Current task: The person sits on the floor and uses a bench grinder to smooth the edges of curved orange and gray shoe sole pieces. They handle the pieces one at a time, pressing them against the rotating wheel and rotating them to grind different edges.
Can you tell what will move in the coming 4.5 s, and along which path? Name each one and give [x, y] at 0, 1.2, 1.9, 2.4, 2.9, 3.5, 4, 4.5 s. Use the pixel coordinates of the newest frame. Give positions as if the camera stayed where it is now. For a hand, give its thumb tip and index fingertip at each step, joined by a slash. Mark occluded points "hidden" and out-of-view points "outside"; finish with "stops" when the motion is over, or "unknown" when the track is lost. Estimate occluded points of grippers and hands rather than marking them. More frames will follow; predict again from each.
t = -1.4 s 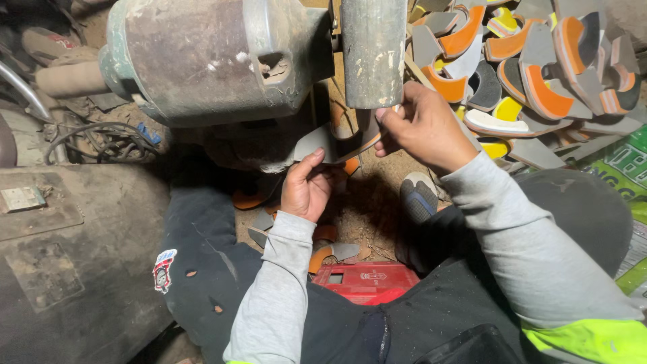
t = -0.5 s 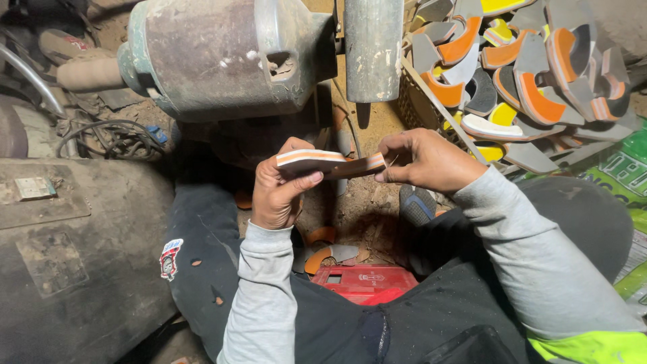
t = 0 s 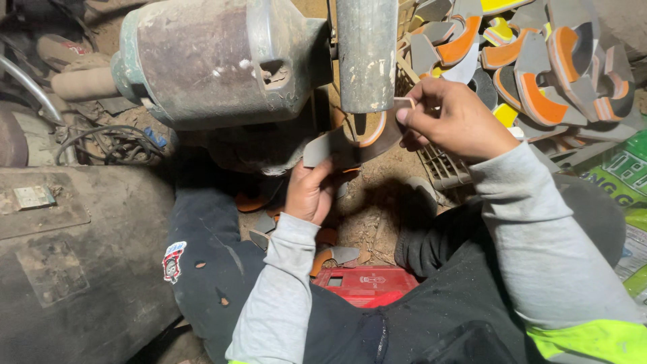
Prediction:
curved gray layered sole piece: [356, 150] [464, 150] [590, 245] [566, 225] hidden hidden hidden hidden
curved orange and gray sole piece: hidden hidden hidden hidden [279, 251] [302, 248] [291, 223] hidden
curved orange and gray sole piece: hidden hidden hidden hidden hidden hidden [312, 242] [326, 246]
left hand: [329, 160]/[331, 142] [311, 208]/[313, 210] [328, 228]/[329, 216] [262, 205]/[262, 195] [257, 224]/[273, 237] [277, 227]/[293, 229] [279, 210]/[280, 223] [323, 232]/[321, 240]
right hand: [398, 115]/[405, 115] [477, 198]/[466, 223] [572, 247]/[568, 252] [614, 208]/[618, 203] [411, 270]/[395, 232] [383, 235]/[380, 215] [390, 229]/[387, 210] [385, 227]/[384, 207]

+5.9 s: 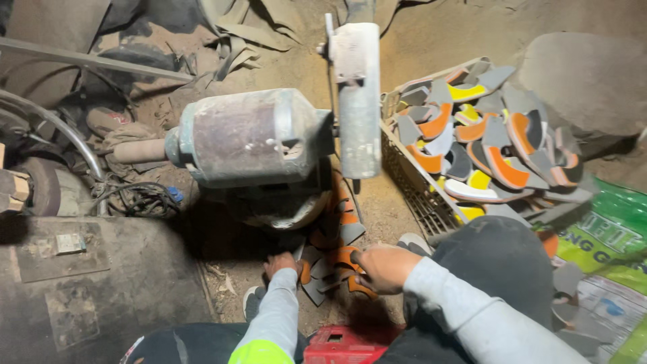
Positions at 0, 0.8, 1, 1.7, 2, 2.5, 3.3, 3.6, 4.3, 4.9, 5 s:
curved orange and gray sole piece: hidden [373, 226] [384, 225] [394, 201] [396, 206] [398, 209] [399, 210] [400, 213] [399, 211] [385, 211] [384, 209]
left hand: [300, 260]/[286, 258] [364, 242]/[364, 240] [376, 232]/[381, 238] [416, 222]/[425, 227] [415, 221]/[423, 226] [417, 225]/[423, 235] [414, 218]/[422, 223] [417, 229]/[423, 238] [415, 221]/[422, 232] [399, 244]/[391, 245] [392, 243]/[384, 243]
right hand: [357, 281]/[367, 266] [393, 239]/[389, 217] [390, 231]/[379, 220] [375, 160]/[385, 172] [374, 159]/[379, 164] [375, 163]/[375, 165] [376, 156]/[381, 159] [374, 164]/[378, 167] [374, 155]/[373, 153] [386, 186]/[378, 179] [388, 185]/[379, 176]

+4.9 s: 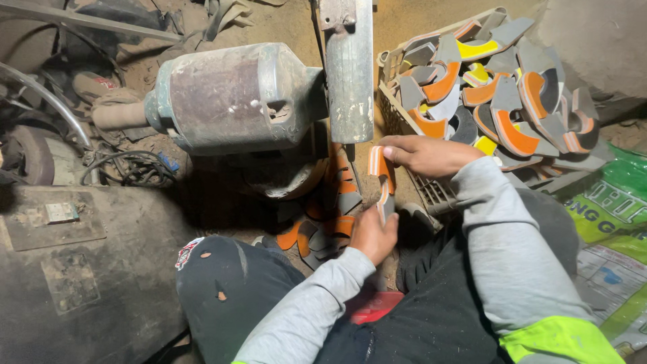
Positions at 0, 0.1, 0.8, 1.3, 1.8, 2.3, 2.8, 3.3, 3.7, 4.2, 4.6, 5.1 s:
curved orange and gray sole piece: [384, 180] [383, 178] [399, 184] [399, 174] [419, 179] [426, 167] [404, 168] [383, 155] [378, 152] [376, 149] [374, 148] [372, 154]
left hand: [398, 214]/[390, 214] [391, 213]/[382, 212] [416, 201]/[422, 207] [424, 211]/[413, 198] [453, 215]/[443, 215] [462, 208]/[461, 202] [462, 185]/[450, 171] [438, 163]/[430, 148] [438, 152]/[422, 129] [436, 154]/[425, 131] [434, 162]/[431, 150] [416, 193]/[414, 200]
right hand: [385, 153]/[378, 147] [388, 152]/[379, 143] [370, 135]/[365, 128] [386, 176]/[384, 141] [409, 192]/[394, 161] [412, 200]/[400, 169] [403, 181]/[382, 146] [397, 168]/[374, 134] [389, 163]/[369, 130] [383, 161]/[369, 135] [378, 158]/[384, 137] [375, 141]/[379, 127]

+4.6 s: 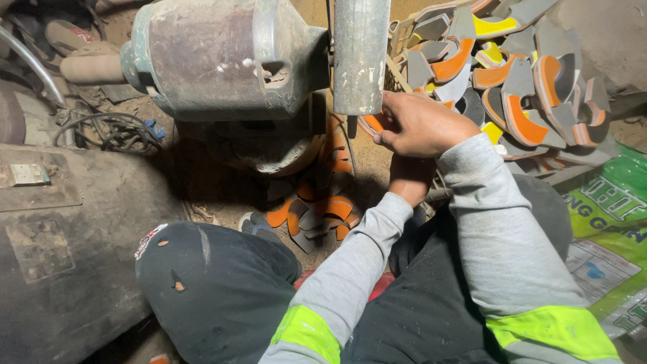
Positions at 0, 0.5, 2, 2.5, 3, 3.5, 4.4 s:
curved orange and gray sole piece: [374, 127] [371, 134] [370, 128] [370, 125] [366, 129] [384, 152] [378, 136]
left hand: [434, 147]/[432, 134] [412, 178]/[410, 184] [385, 146]/[386, 159] [384, 138]/[386, 148] [390, 163]/[392, 183] [401, 192]/[366, 169] [440, 166]/[439, 164]
right hand: [378, 138]/[386, 116] [376, 119]/[381, 105] [365, 92]/[386, 90] [363, 87]/[385, 82] [366, 104]/[377, 90] [393, 152]/[372, 117] [368, 130]/[364, 102]

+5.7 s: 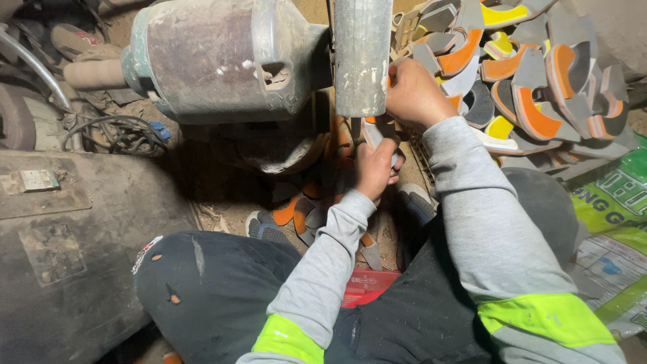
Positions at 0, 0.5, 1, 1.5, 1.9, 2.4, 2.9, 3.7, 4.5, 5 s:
curved orange and gray sole piece: [374, 124] [372, 123] [368, 123] [383, 136] [401, 149] [386, 143] [383, 123] [381, 121] [378, 129] [375, 133]
left hand: [393, 142]/[395, 153] [391, 133]/[393, 139] [390, 152]/[393, 164] [422, 181]/[417, 182] [414, 181]/[384, 160] [434, 175]/[441, 169] [452, 156]/[455, 142] [447, 151]/[454, 138] [425, 176]/[430, 157] [413, 176]/[415, 157]
right hand: [365, 92]/[382, 85] [368, 78]/[390, 78] [373, 87]/[384, 83] [382, 114]/[373, 94] [405, 127]/[385, 118] [387, 142]/[408, 128] [388, 134]/[393, 103] [388, 121]/[380, 95] [376, 116]/[388, 87] [375, 103]/[387, 92]

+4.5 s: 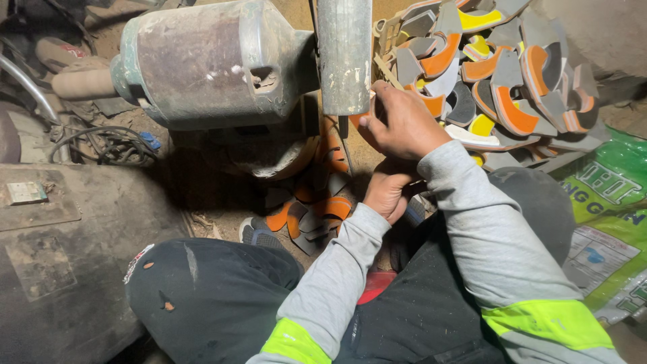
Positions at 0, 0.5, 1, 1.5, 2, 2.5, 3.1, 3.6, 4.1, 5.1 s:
curved orange and gray sole piece: [366, 131] [363, 135] [362, 130] [364, 128] [362, 127] [384, 143] [377, 139] [363, 127] [364, 123] [366, 143]
left hand: [414, 175]/[418, 157] [402, 176]/[403, 157] [387, 168]/[383, 153] [382, 156]/[379, 146] [395, 162]/[394, 155] [402, 187]/[407, 188] [386, 182]/[400, 181] [381, 149]/[391, 157] [375, 137]/[383, 142] [464, 157]/[464, 139]
right hand: [364, 119]/[374, 91] [362, 106]/[373, 95] [367, 98]/[375, 91] [357, 87]/[374, 76] [360, 90]/[374, 84] [388, 128]/[386, 124] [371, 108]/[381, 104] [363, 84]/[373, 80] [356, 70]/[373, 65] [374, 152]/[363, 121]

